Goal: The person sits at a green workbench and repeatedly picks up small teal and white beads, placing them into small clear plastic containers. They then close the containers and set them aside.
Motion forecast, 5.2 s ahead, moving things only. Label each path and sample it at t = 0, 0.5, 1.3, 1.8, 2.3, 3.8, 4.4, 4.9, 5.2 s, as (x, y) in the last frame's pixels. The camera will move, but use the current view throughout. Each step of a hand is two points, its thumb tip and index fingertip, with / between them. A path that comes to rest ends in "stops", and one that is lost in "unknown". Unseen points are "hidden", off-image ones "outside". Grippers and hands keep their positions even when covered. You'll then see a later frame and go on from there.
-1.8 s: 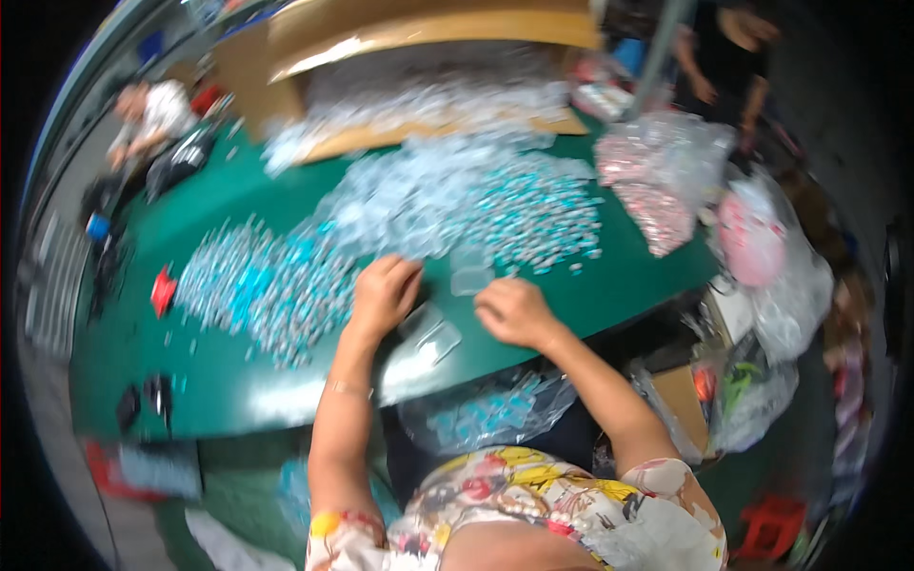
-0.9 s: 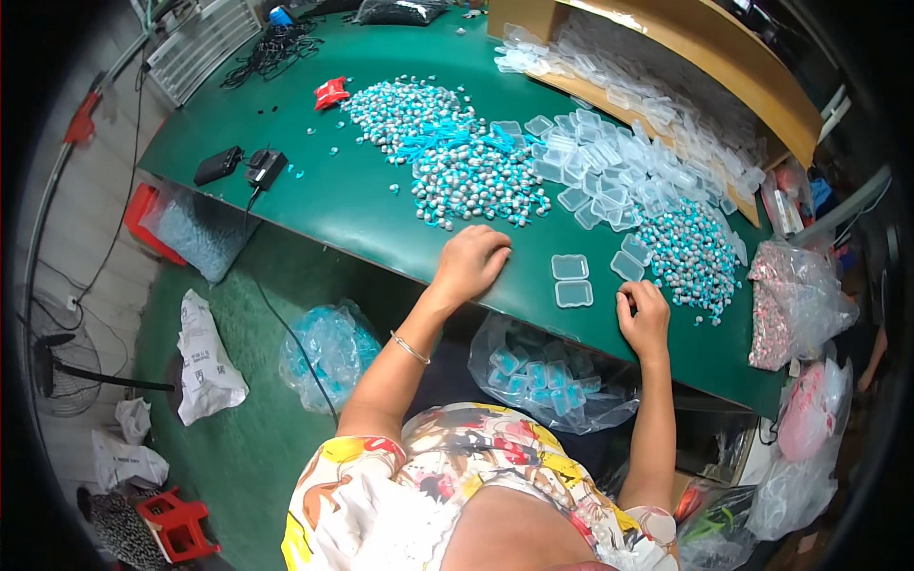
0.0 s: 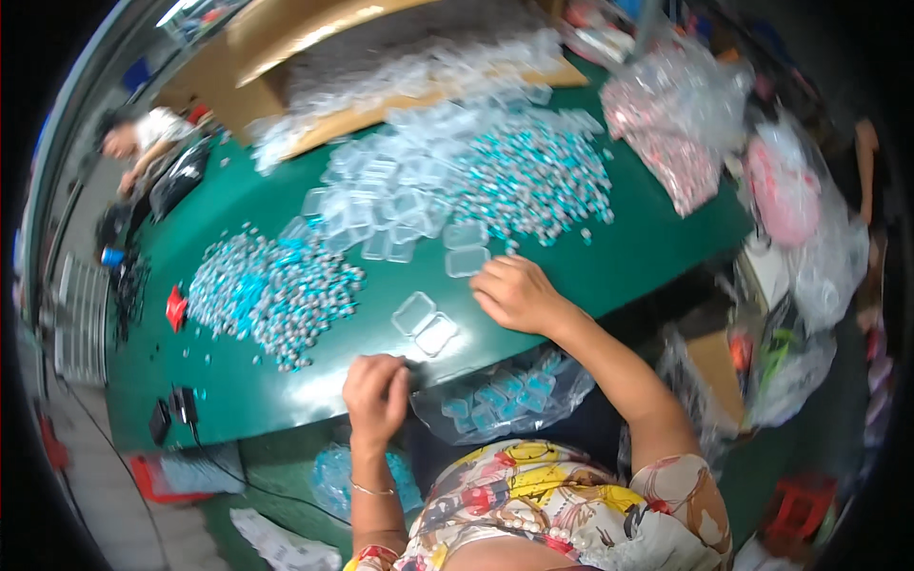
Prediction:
left hand: (403, 367)/(400, 360) (498, 358)/(506, 348) (491, 373)/(477, 359) (485, 389)/(472, 356) (452, 393)/(441, 374) (516, 358)/(516, 354) (542, 376)/(536, 366) (544, 396)/(549, 388) (552, 407)/(556, 395)
right hand: (479, 292)/(480, 286) (459, 304)/(464, 306) (444, 336)/(443, 325) (444, 382)/(430, 343) (447, 378)/(445, 347) (479, 320)/(480, 315) (500, 298)/(496, 290) (501, 304)/(495, 296) (487, 103)/(478, 76)

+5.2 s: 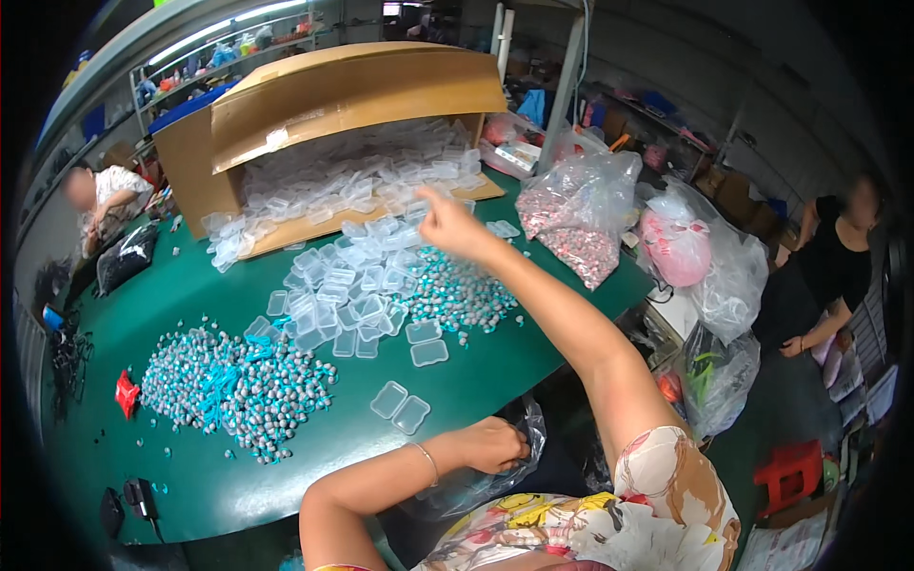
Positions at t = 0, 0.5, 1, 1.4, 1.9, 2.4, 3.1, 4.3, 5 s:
left hand: (513, 466)/(513, 456) (506, 466)/(508, 457) (505, 475)/(506, 468) (492, 473)/(498, 465) (498, 475)/(499, 468) (501, 471)/(507, 467) (501, 471)/(507, 465) (511, 468)/(516, 461) (340, 389)/(335, 379)
right hand: (419, 223)/(411, 201) (358, 413)/(351, 405) (367, 427)/(364, 416) (350, 418)/(350, 412) (358, 421)/(356, 412) (365, 417)/(363, 408) unknown

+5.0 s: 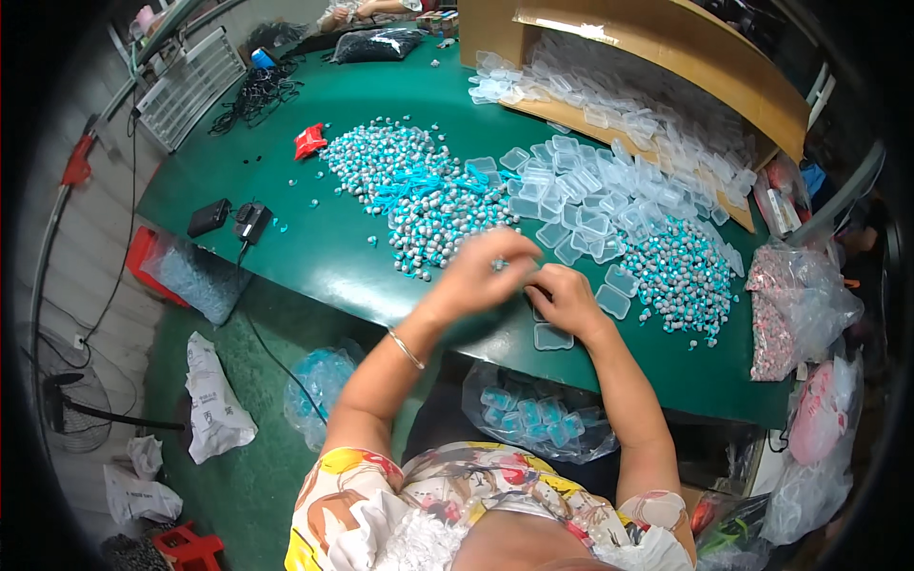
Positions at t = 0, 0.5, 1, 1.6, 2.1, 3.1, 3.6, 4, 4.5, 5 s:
bunch of teal cords: (410, 184) (410, 184) (421, 180) (499, 236) (498, 254) (498, 254) (498, 254) (506, 250) (493, 256) (493, 256)
left hand: (525, 267)/(528, 256) (400, 195)/(415, 169) (397, 183)/(408, 171) (479, 231)/(499, 222) (457, 199)/(457, 183) (474, 204)/(488, 181) (458, 180)/(476, 167) (481, 252)/(497, 230) (376, 207)/(380, 195) (462, 237)/(461, 224)

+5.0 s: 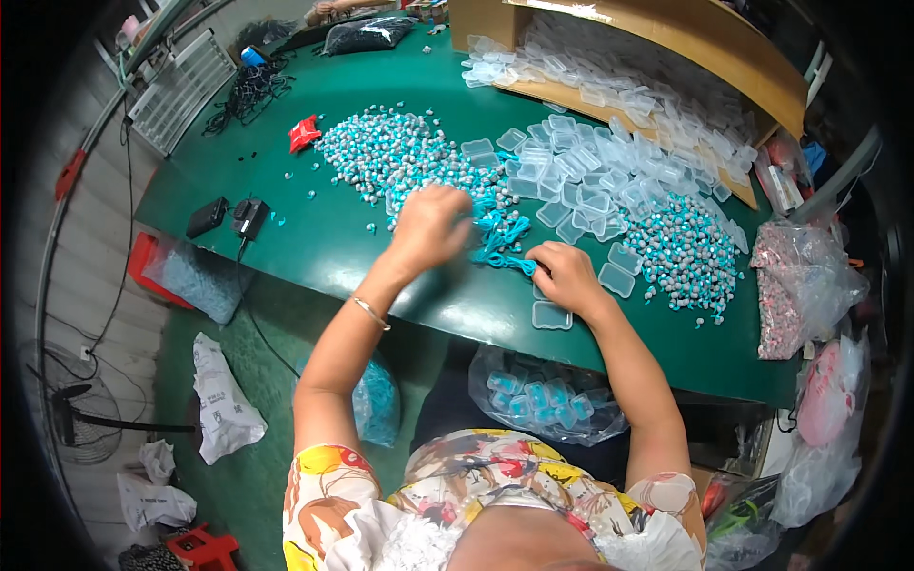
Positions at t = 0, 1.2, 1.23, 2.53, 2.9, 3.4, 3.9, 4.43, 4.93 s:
clear hinged plastic case: hidden hidden hidden (389, 205) (387, 199) (393, 193) (394, 175) (400, 161) (525, 232)
left hand: (465, 218)/(463, 205) (494, 163)/(505, 158) (495, 163)/(506, 159) (502, 278)/(504, 261) (384, 199)/(376, 191) (393, 183)/(392, 176) (392, 169)/(390, 158) (391, 163)/(391, 147) (514, 256)/(532, 244)
right hand: (536, 267)/(532, 260) (533, 268)/(529, 260) (533, 268)/(529, 261) (559, 262)/(557, 254) (570, 274)/(566, 267) (565, 274)/(561, 269) unknown

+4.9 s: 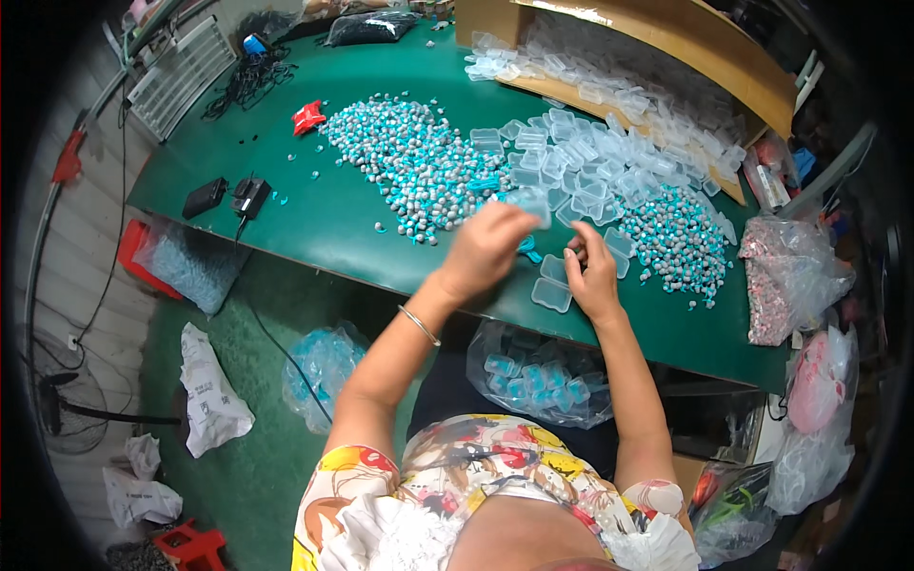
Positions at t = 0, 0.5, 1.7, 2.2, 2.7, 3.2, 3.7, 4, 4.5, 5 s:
clear hinged plastic case: (530, 208) (561, 236) (558, 232) (558, 232) (558, 229) (587, 186) hidden hidden hidden hidden
left hand: (517, 234)/(535, 221) (550, 267)/(567, 257) (547, 270)/(565, 259) (548, 269)/(565, 256) (543, 266)/(561, 253) (524, 241)/(537, 229) (493, 267)/(493, 254) (478, 255)/(476, 244) (444, 249)/(443, 241) (462, 264)/(465, 257)
right hand: (569, 255)/(569, 231) (572, 262)/(567, 235) (564, 266)/(567, 234) (564, 266)/(568, 234) (563, 263)/(568, 245) (590, 200)/(597, 184) (559, 303)/(562, 284) (575, 301)/(576, 289) (609, 301)/(609, 292) (644, 278)/(648, 273)

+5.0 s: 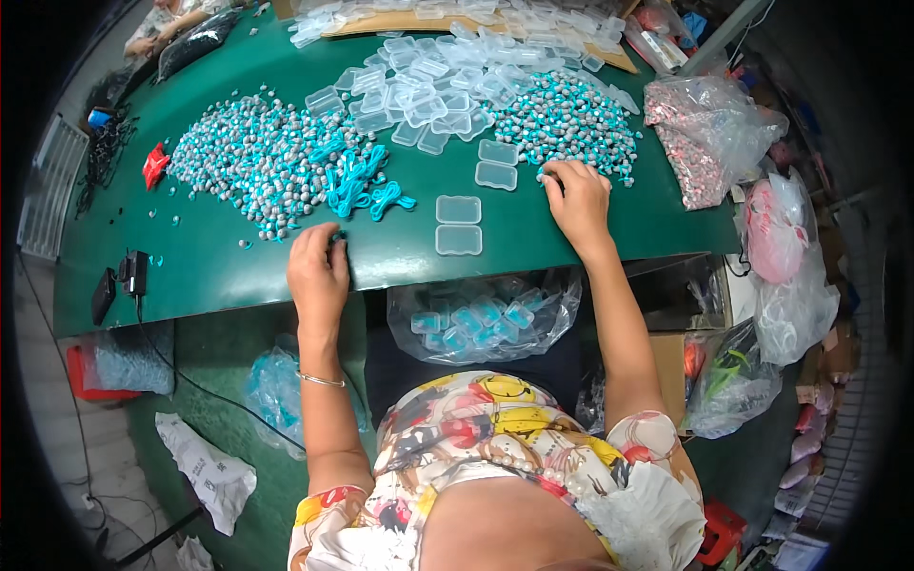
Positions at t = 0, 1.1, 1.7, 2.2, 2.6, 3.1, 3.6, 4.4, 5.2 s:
clear hinged plastic case: (458, 226) (458, 226) (445, 226) (443, 235) (444, 233) (437, 227) (439, 226) (443, 226) (469, 269)
coiled teal cord: (383, 197) (383, 197) (383, 197) (382, 200) (390, 189) (436, 233) (444, 237) (443, 239) (467, 270)
teal and grey earplug bead: (338, 238) (459, 244) (448, 245) (445, 245) (444, 245) (440, 247) (440, 248) (441, 246) hidden
teal and grey earplug bead: (544, 176) (466, 241) (458, 242) (455, 242) (455, 241) (456, 244) (459, 244) (460, 244) hidden
left hand: (340, 241)/(339, 233) (447, 244)/(450, 235) (452, 259)/(444, 226) (448, 260)/(439, 229) (446, 258)/(439, 227) (446, 257)/(426, 212) (446, 257)/(432, 233) (447, 256)/(430, 216) (464, 281)/(452, 264)
right hand: (544, 178)/(547, 172) (467, 243)/(471, 234) (484, 199)/(481, 193) (407, 199)/(395, 191) (410, 179)/(399, 174) (465, 229)/(455, 222) (463, 221)/(453, 211) (456, 210)/(449, 192) (472, 232)/(466, 219)

